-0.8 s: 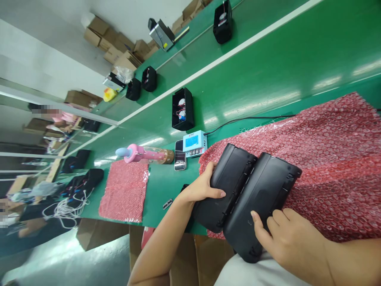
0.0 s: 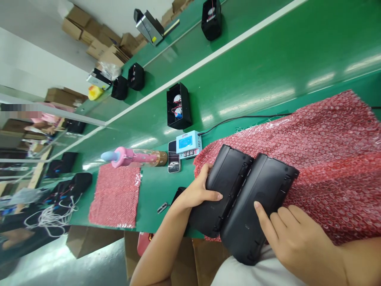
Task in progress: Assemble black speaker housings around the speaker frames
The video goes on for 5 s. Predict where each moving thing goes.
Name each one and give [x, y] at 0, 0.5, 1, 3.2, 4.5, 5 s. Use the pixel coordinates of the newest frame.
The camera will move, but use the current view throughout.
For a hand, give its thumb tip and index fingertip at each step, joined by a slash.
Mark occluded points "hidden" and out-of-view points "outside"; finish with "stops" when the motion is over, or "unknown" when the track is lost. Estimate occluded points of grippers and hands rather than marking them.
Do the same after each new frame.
black speaker housing: [221, 191] [221, 190] [222, 190] [221, 177] hidden hidden
black speaker housing: [259, 208] [259, 209] [260, 209] hidden [304, 19] [304, 19]
left hand: [222, 196]/[217, 169] [221, 196]/[217, 170] [225, 179]/[217, 171] [221, 205]/[215, 173] unknown

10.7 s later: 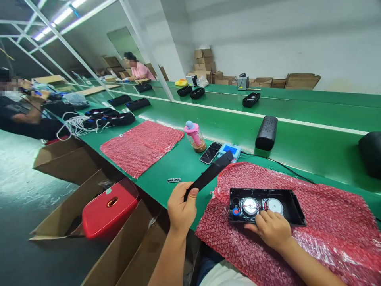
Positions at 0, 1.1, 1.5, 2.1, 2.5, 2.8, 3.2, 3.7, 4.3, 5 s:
black housing with speaker drivers: [266, 207] [266, 205] [261, 208] [257, 210] [257, 209] [258, 208] [262, 208] [265, 204] [264, 191] [264, 192]
left hand: [194, 187]/[195, 186] [242, 236]/[220, 194] [241, 225]/[228, 197] [238, 224]/[227, 200] [238, 223]/[227, 201] [238, 223]/[227, 201] [246, 224]/[236, 194] [257, 224]/[255, 188] [253, 202]/[258, 177] [256, 201]/[256, 177]
right hand: [247, 227]/[260, 226] [290, 217]/[262, 185] [287, 220]/[259, 192] [282, 222]/[256, 193] [283, 220]/[257, 191] [281, 219]/[256, 192] [276, 224]/[257, 192] [274, 218]/[260, 192] [267, 209]/[256, 196] [266, 211]/[254, 196]

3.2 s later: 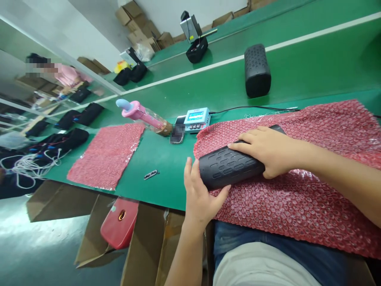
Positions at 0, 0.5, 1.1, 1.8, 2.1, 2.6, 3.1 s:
black housing with speaker drivers: [239, 161] [244, 156] [239, 142] stops
left hand: [227, 185]/[197, 160] [241, 179]/[228, 143] [230, 159]/[230, 130] [230, 156]/[228, 131] stops
right hand: [261, 170]/[229, 147] [257, 166]/[233, 145] [247, 160]/[229, 152] [247, 162]/[230, 152] [247, 163]/[227, 150] [251, 159]/[228, 149] [248, 160]/[228, 150]

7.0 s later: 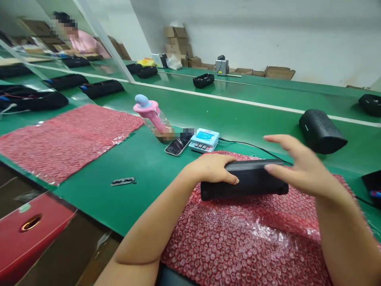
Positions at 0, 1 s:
right hand: [263, 162]/[261, 140] [254, 178]/[239, 163]

